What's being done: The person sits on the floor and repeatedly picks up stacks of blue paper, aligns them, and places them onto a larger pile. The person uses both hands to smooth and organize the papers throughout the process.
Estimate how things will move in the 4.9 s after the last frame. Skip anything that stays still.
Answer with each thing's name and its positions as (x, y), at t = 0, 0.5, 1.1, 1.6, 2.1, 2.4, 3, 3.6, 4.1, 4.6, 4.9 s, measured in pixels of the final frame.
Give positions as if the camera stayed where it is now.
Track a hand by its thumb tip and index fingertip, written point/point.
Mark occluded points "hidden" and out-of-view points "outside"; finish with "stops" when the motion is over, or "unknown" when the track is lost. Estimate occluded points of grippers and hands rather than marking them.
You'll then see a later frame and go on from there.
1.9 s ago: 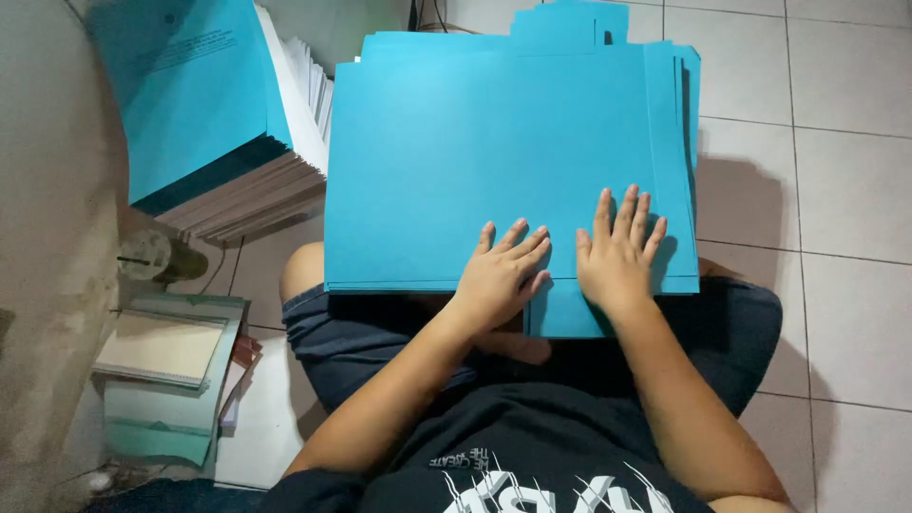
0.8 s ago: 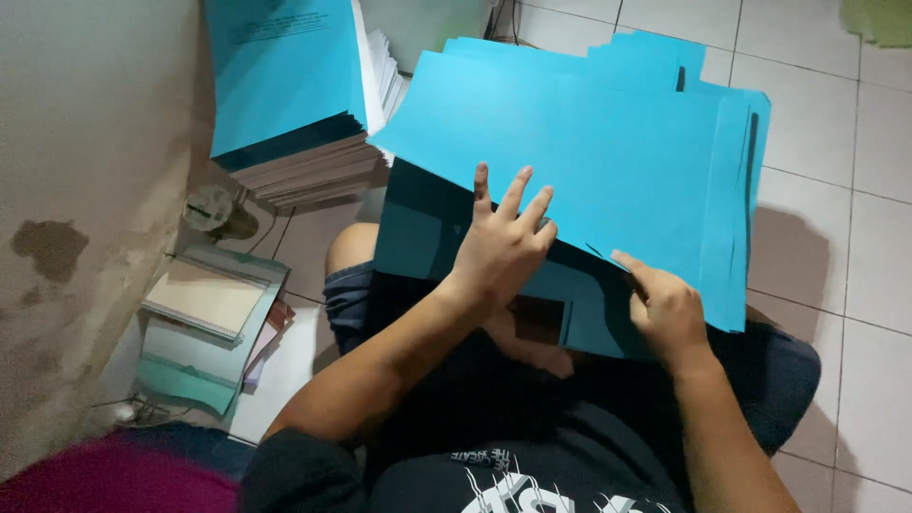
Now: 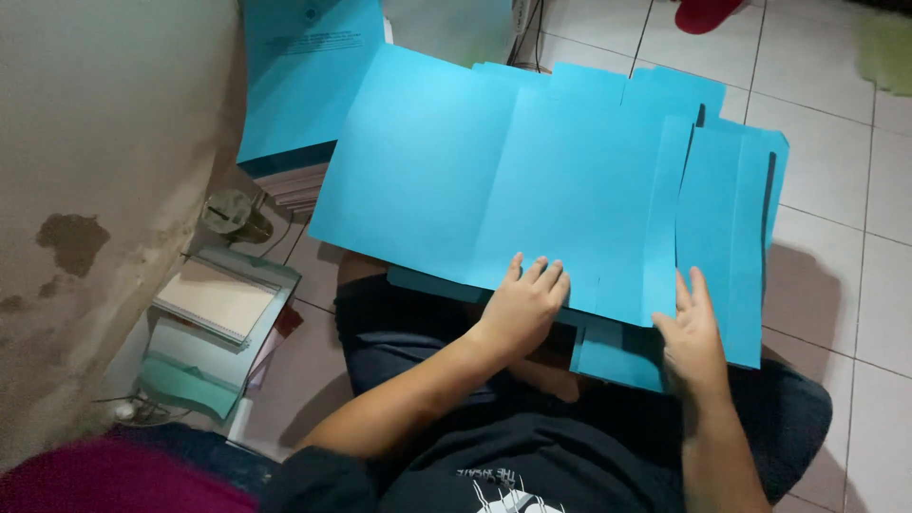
blue paper folder: (499, 188) (488, 183) (492, 180) (491, 182) (489, 186) (489, 183) (489, 180) (496, 241) (627, 305) (577, 208) (573, 215)
left hand: (553, 298)/(568, 275) (581, 325)/(611, 295) (586, 322)/(616, 296) (592, 317)/(621, 288) (589, 322)/(613, 296) (590, 319)/(612, 295) (561, 385)/(611, 289) (633, 403)/(635, 360) (532, 442)/(557, 416) (461, 159)/(462, 148) (559, 271)/(539, 214)
right hand: (655, 321)/(697, 275) (614, 301)/(618, 262) (613, 262)/(632, 224) (628, 144)/(650, 114) (616, 264)/(633, 225) (617, 239)/(634, 202) (625, 165)/(645, 131) (749, 284)/(752, 255) (816, 344)/(810, 337) (680, 216)/(708, 185) (667, 223)/(680, 196)

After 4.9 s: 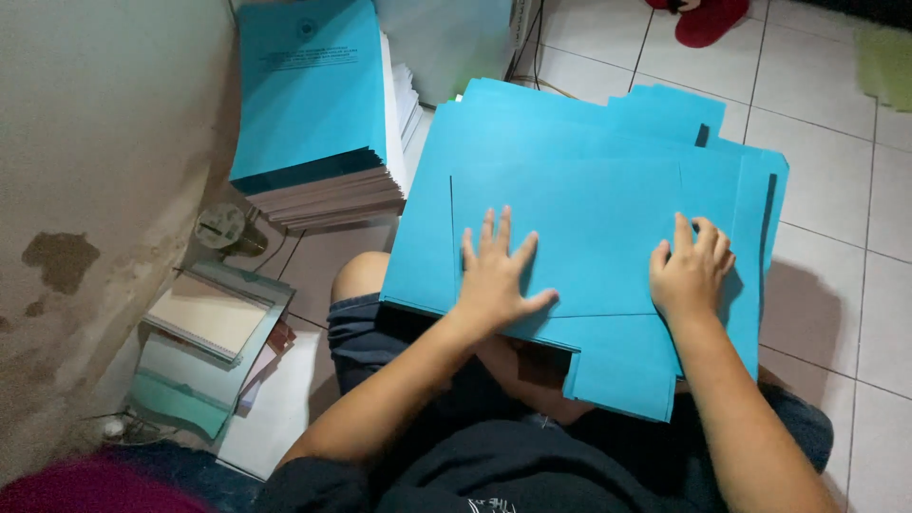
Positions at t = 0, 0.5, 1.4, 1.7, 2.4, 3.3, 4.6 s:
left hand: (554, 296)/(535, 237) (517, 212)/(487, 175) (508, 212)/(481, 173) (509, 210)/(474, 168) (512, 209)/(477, 167) (560, 321)/(557, 271) (497, 239)/(463, 202)
right hand: (665, 247)/(679, 220) (625, 247)/(669, 216) (614, 198)/(650, 169) (646, 270)/(679, 228) (517, 207)/(521, 163) (631, 240)/(668, 208) (634, 239)/(661, 205)

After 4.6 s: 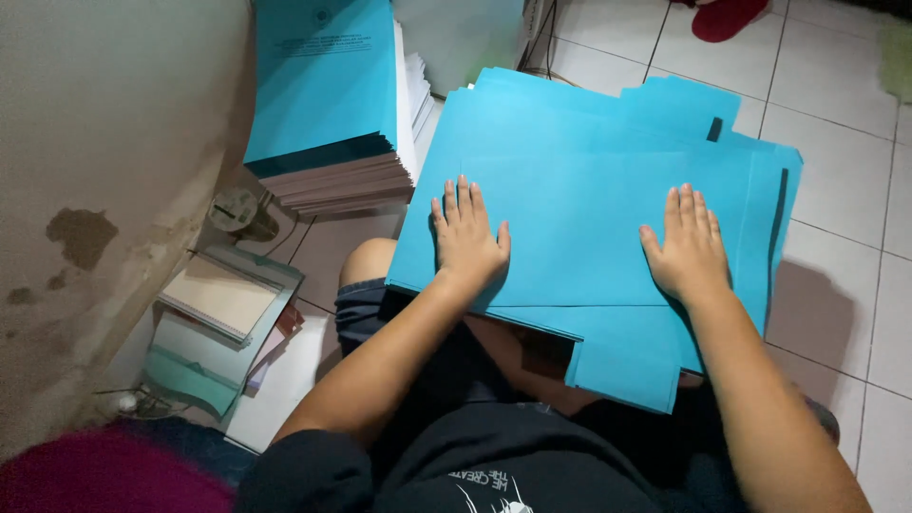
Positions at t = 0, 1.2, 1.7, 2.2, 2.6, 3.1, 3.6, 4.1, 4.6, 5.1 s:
blue paper folder: (577, 231) (590, 228) (580, 227) (594, 250) (558, 166) (313, 64) (311, 81) (299, 81) (325, 107) (325, 107)
left hand: (506, 225)/(473, 188) (551, 185)/(554, 152) (516, 293)/(518, 247) (471, 319)/(488, 278) (385, 288)/(410, 289) (239, 106)/(179, 74) (275, 152)/(257, 131) (270, 149)/(251, 130) (391, 239)/(394, 228) (573, 379)/(621, 312)
right hand: (642, 228)/(672, 196) (558, 196)/(568, 156) (651, 293)/(690, 269) (721, 286)/(706, 264) (566, 303)/(627, 209) (402, 87)/(403, 37) (373, 112)/(372, 93) (333, 146)/(361, 83) (465, 236)/(479, 165) (618, 407)/(633, 326)

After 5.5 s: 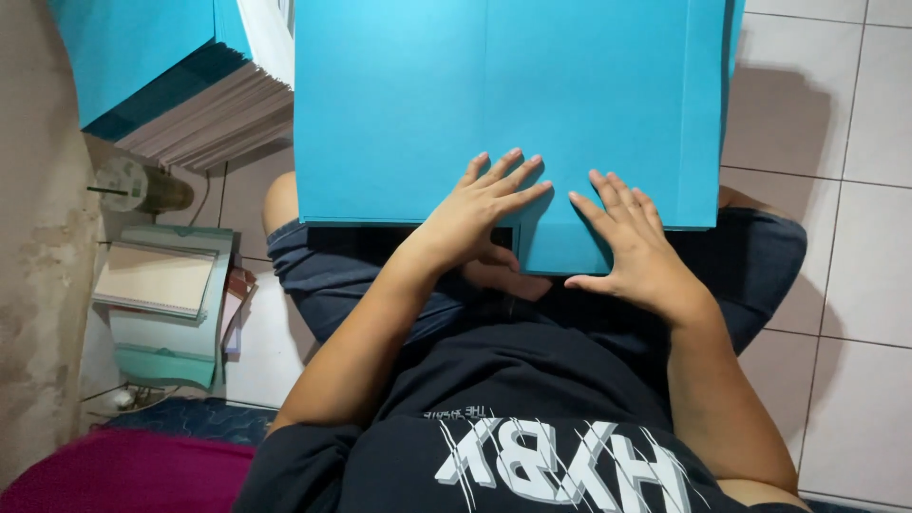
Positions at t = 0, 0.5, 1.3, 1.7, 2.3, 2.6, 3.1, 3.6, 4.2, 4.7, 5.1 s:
blue paper folder: (499, 107) (499, 107) (495, 107) (494, 89) (491, 82) (491, 82) (487, 79) (398, 63) (385, 90) (366, 65) (362, 70)
left hand: (508, 276)/(549, 186) (516, 277)/(546, 187) (523, 221)/(528, 216) (533, 217)/(541, 170) (544, 226)/(542, 171) (546, 223)/(543, 171) (529, 201)/(537, 183) (381, 146)/(384, 147) (472, 222)/(491, 175) (503, 241)/(547, 186) (505, 234)/(529, 172)
right hand: (570, 291)/(570, 198) (571, 287)/(569, 200) (602, 205)/(601, 204) (542, 211)/(573, 158) (581, 181)/(620, 133) (545, 188)/(574, 134) (593, 211)/(570, 170) (537, 206)/(499, 162) (645, 186)/(664, 141) (586, 202)/(639, 141) (543, 207)/(543, 169)

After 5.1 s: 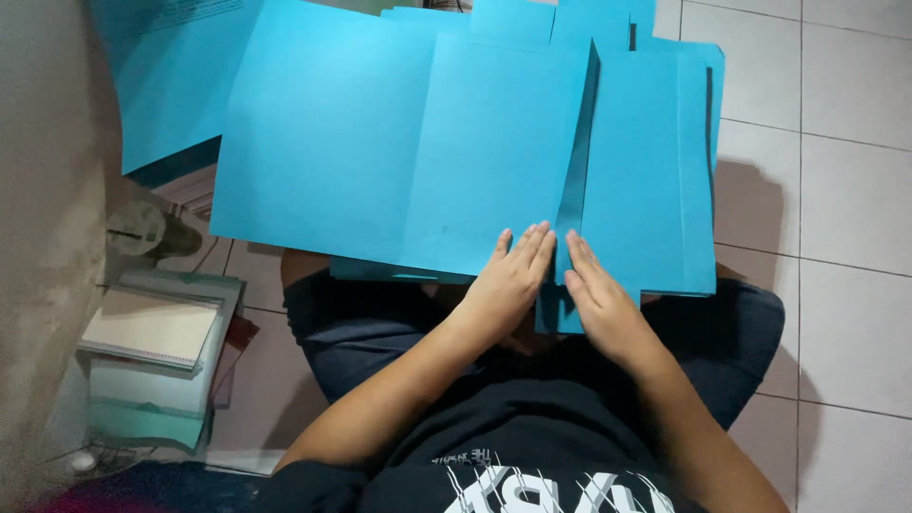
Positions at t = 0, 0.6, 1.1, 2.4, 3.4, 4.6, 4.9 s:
blue paper folder: (416, 145) (413, 151) (412, 148) (412, 144) (545, 168) (513, 182) (513, 182)
left hand: (529, 294)/(557, 239) (529, 291)/(562, 251) (540, 324)/(558, 247) (529, 286)/(561, 242) (380, 146)/(384, 126) (455, 160)/(417, 120) (450, 158)/(422, 119)
right hand: (570, 271)/(567, 237) (562, 204)/(572, 160) (555, 154)/(574, 114) (559, 97)/(579, 61) (665, 151)/(675, 120) (555, 151)/(594, 111) (455, 151)/(450, 112)

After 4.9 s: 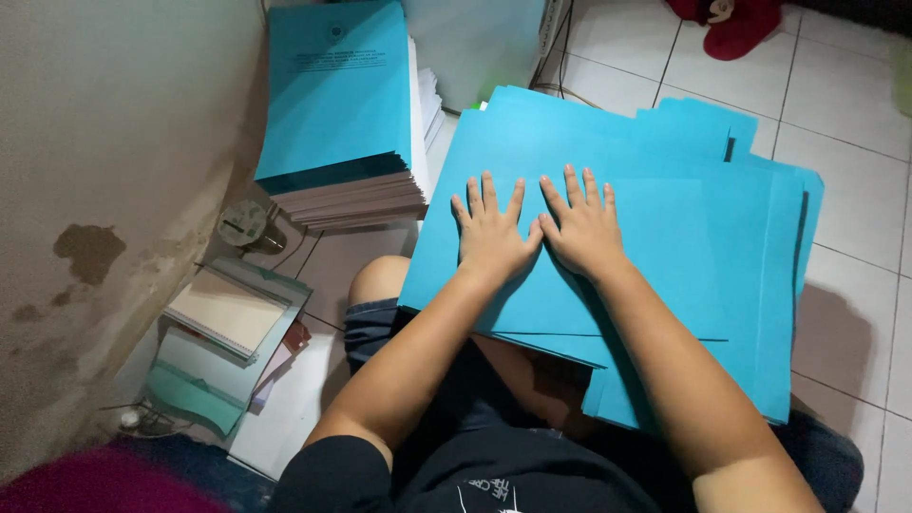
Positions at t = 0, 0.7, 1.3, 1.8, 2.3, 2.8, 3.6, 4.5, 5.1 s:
blue paper folder: (598, 256) (598, 256) (598, 256) (598, 256) (598, 256) (598, 256) (598, 256) (588, 258) (663, 290)
left hand: (537, 224)/(519, 184) (539, 225)/(514, 183) (536, 223)/(513, 183) (548, 252)/(524, 209) (538, 226)/(505, 185) (542, 217)/(529, 181) (533, 259)/(490, 215) (551, 293)/(547, 248) (497, 337)/(520, 301)
right hand: (541, 218)/(544, 182) (671, 274)/(701, 241) (553, 221)/(559, 186) (658, 263)/(698, 233) (655, 260)/(696, 230) (576, 217)/(584, 181) (648, 316)/(688, 277) (669, 283)/(705, 259) (834, 298)/(805, 262)

